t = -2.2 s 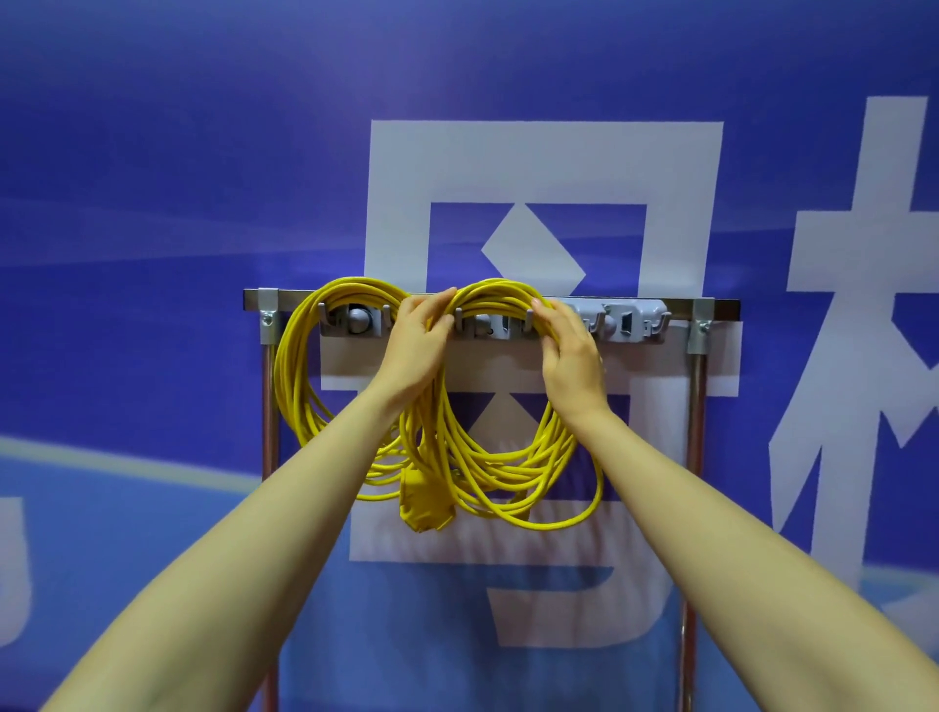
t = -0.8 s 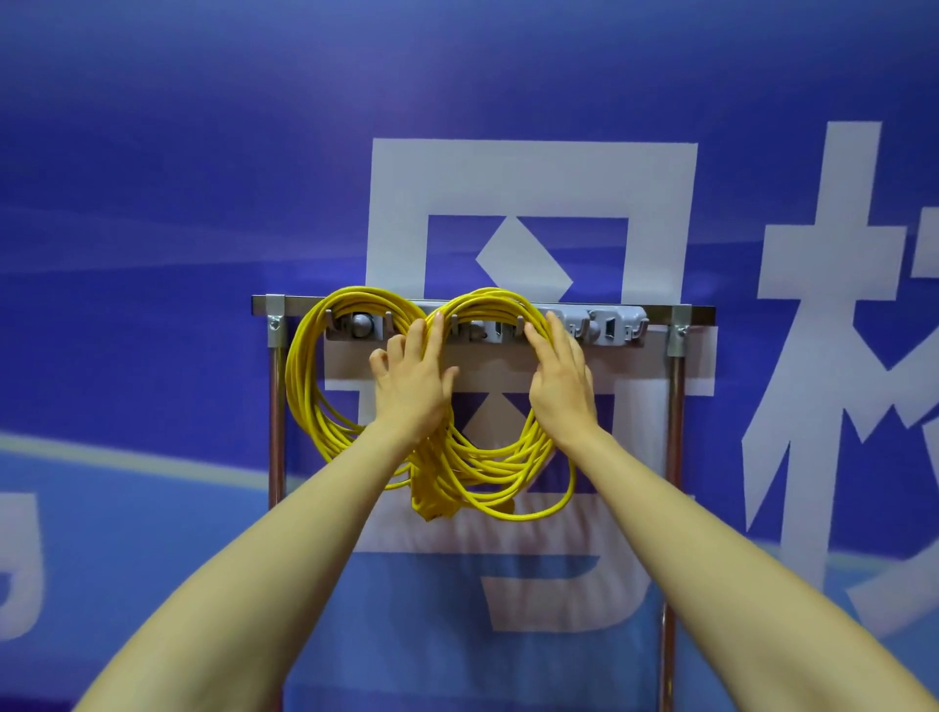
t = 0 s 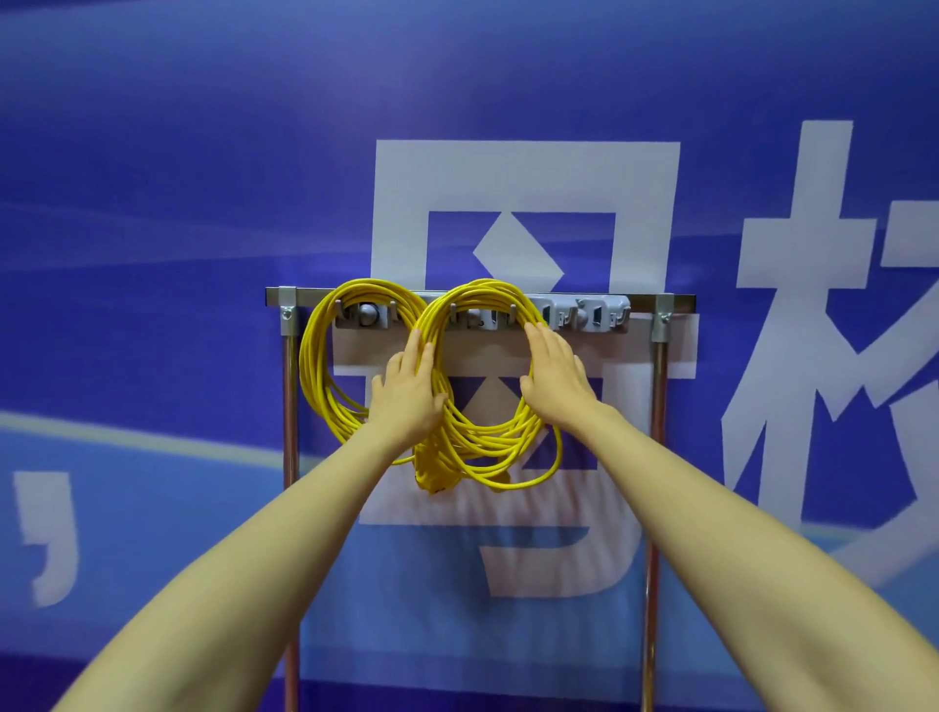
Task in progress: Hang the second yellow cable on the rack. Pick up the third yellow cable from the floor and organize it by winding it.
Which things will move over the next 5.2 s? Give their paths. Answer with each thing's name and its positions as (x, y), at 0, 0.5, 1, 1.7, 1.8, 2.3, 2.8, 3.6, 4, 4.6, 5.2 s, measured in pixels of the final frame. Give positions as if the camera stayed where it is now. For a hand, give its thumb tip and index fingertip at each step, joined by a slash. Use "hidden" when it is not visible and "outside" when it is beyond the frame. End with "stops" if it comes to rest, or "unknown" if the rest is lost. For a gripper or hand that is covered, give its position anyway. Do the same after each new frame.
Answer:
left hand: (444, 389)/(425, 338) (461, 469)/(442, 417) outside outside outside outside outside outside outside outside outside
right hand: (528, 374)/(532, 320) (583, 468)/(570, 412) outside outside outside outside outside outside outside outside outside

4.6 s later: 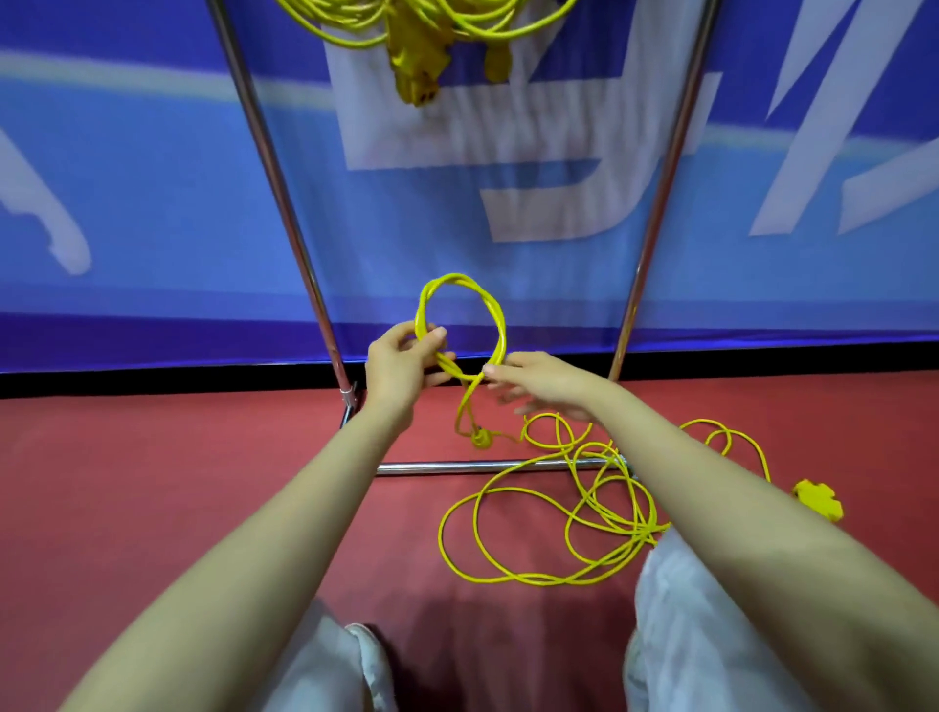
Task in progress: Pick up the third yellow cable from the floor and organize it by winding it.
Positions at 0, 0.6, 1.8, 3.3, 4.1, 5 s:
yellow extension cable with plug and socket: (550, 462) (544, 460) (562, 440) stops
left hand: (439, 333)/(438, 334) (431, 333)/(435, 337) (478, 346)/(498, 310) (451, 376)/(463, 354) (477, 325)/(482, 307) (458, 324)/(455, 324)
right hand: (484, 369)/(482, 379) (508, 365)/(496, 361) (529, 330)/(525, 327) (589, 285)/(599, 280) (506, 360)/(504, 355) (503, 351)/(499, 316)

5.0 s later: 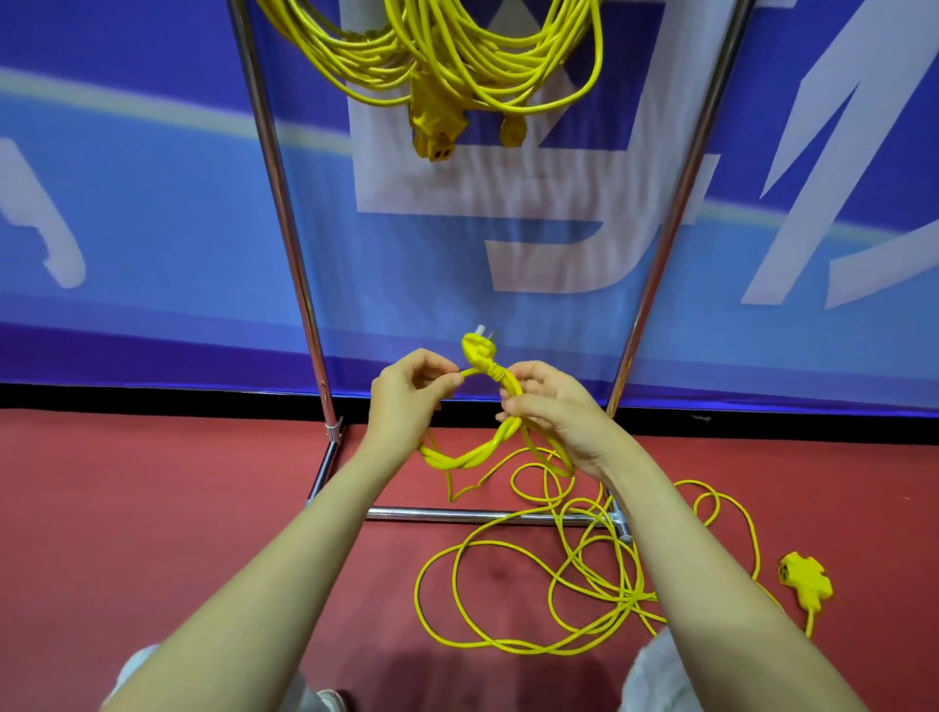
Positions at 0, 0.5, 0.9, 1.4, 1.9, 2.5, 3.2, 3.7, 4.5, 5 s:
left hand: (458, 377)/(455, 377) (463, 393)/(461, 400) (404, 423)/(413, 417) (423, 375)/(425, 371) (436, 385)/(433, 380) (459, 403)/(455, 388) (410, 446)/(392, 409) (370, 440)/(359, 428) (439, 384)/(444, 390) (482, 416)/(486, 419)
right hand: (503, 411)/(501, 374) (505, 373)/(506, 363) (558, 338)/(546, 331) (513, 398)/(494, 402) (484, 403)/(497, 339) (511, 367)/(510, 368) (496, 369)/(504, 370) (508, 366)/(503, 373) (492, 394)/(501, 402) (540, 354)/(535, 361)

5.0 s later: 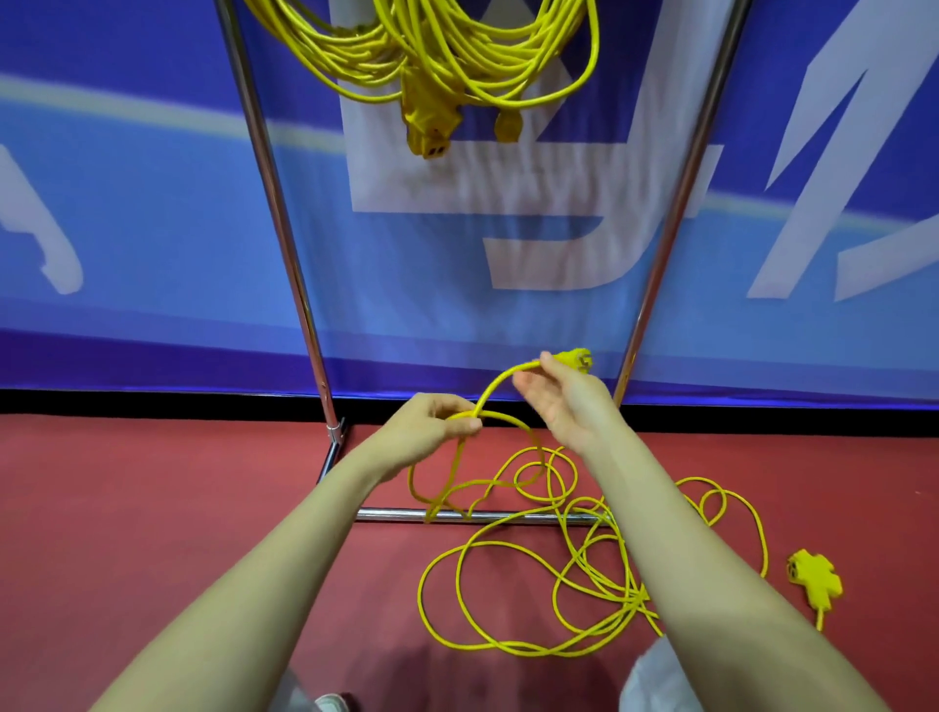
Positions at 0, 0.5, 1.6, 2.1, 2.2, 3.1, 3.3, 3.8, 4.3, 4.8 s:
yellow extension cable with plug and socket: (550, 511) (554, 511) (545, 509) (542, 509) (542, 507) (537, 496) (539, 496) (537, 488) (540, 496) (541, 506)
left hand: (481, 420)/(485, 423) (468, 379)/(478, 399) (452, 371)/(430, 366) (449, 375)/(469, 368) (443, 379)/(468, 379) (423, 374)/(441, 375) (415, 370)/(439, 363) (425, 370)/(449, 382) (452, 386)/(470, 412) (461, 387)/(478, 398)
right hand: (540, 356)/(534, 363) (485, 394)/(487, 410) (495, 377)/(479, 391) (471, 435)/(473, 436) (505, 415)/(506, 392) (544, 337)/(531, 352) (532, 363)/(530, 369) (532, 364)/(517, 353) (520, 369)/(506, 347) (497, 379)/(491, 394)

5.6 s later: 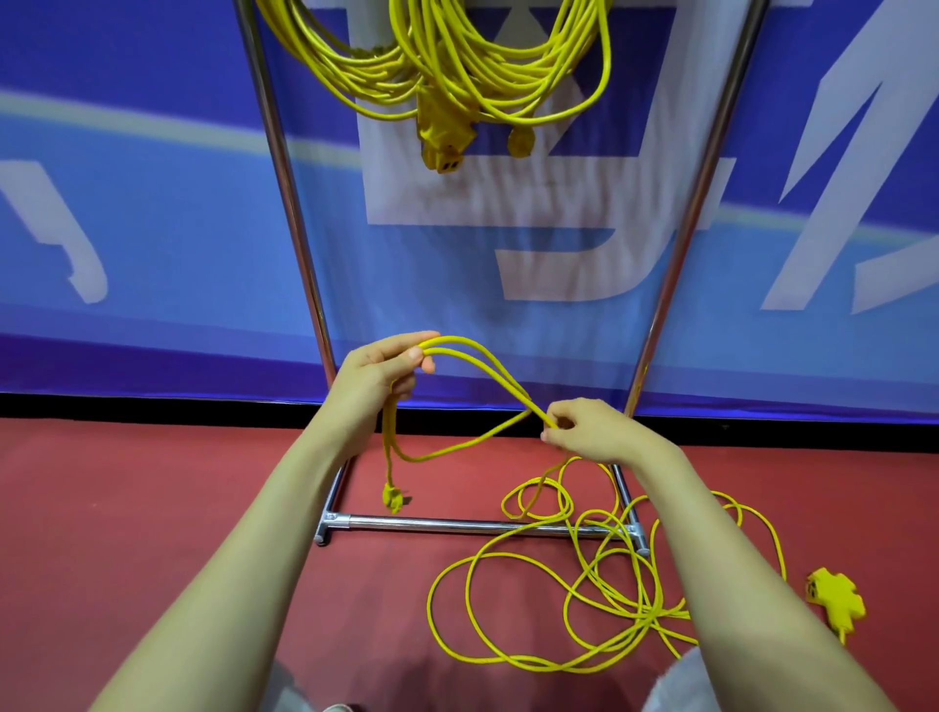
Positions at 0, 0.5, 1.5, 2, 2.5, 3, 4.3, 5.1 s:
yellow extension cable with plug and socket: (546, 502) (546, 495) (545, 509) (548, 508) (546, 521) (549, 526) (543, 512) (546, 524)
left hand: (420, 355)/(440, 341) (406, 352)/(416, 348) (467, 360)/(471, 367) (448, 396)/(445, 376) (462, 404)/(477, 401) (482, 404)/(487, 396) (437, 366)/(438, 367) (469, 377)/(470, 372)
right hand: (539, 431)/(550, 439) (565, 361)/(563, 360) (481, 472)/(481, 475) (547, 383)/(547, 384) (547, 373)/(537, 358) (540, 374)/(519, 363) (538, 384)/(555, 395) (515, 410)/(520, 415)

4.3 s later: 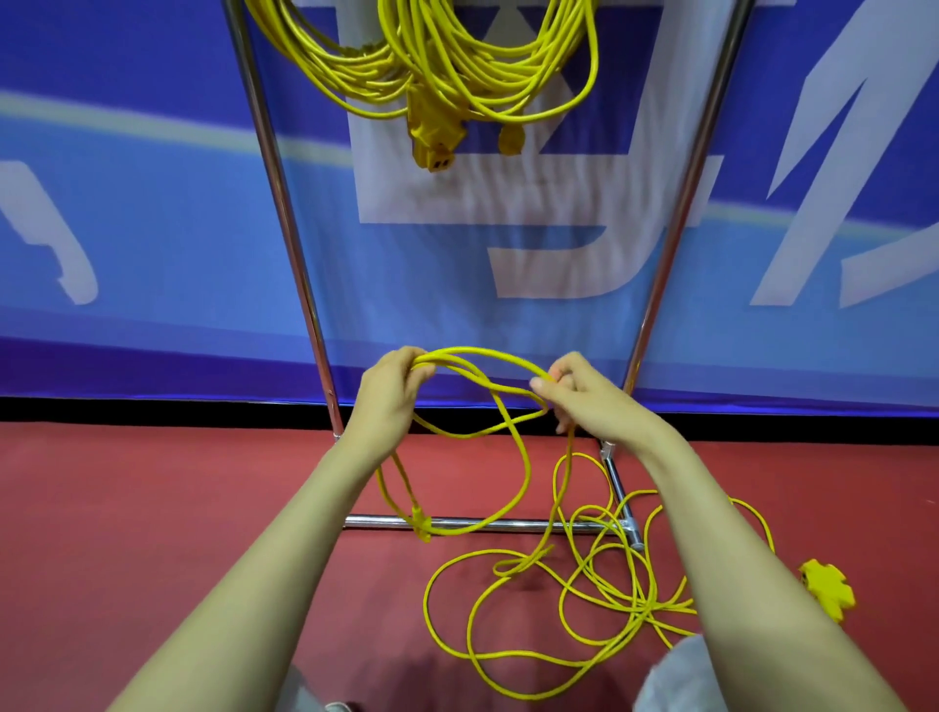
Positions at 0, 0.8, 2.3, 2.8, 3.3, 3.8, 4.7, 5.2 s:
yellow extension cable with plug and socket: (536, 506) (539, 518) (534, 502) (535, 522) (536, 517) (525, 486) (532, 490) (527, 473)
left hand: (429, 363)/(430, 364) (462, 374)/(463, 369) (454, 372)/(465, 379) (467, 412)/(485, 438) (473, 401)/(490, 424) (424, 343)/(446, 349) (435, 371)/(450, 360) (415, 329)/(438, 309)
right hand: (530, 380)/(547, 390) (507, 406)/(512, 411) (522, 387)/(521, 395) (514, 409)/(504, 413) (515, 391)/(504, 389) (519, 444)/(522, 425) (561, 368)/(564, 387) (551, 423)/(548, 419)

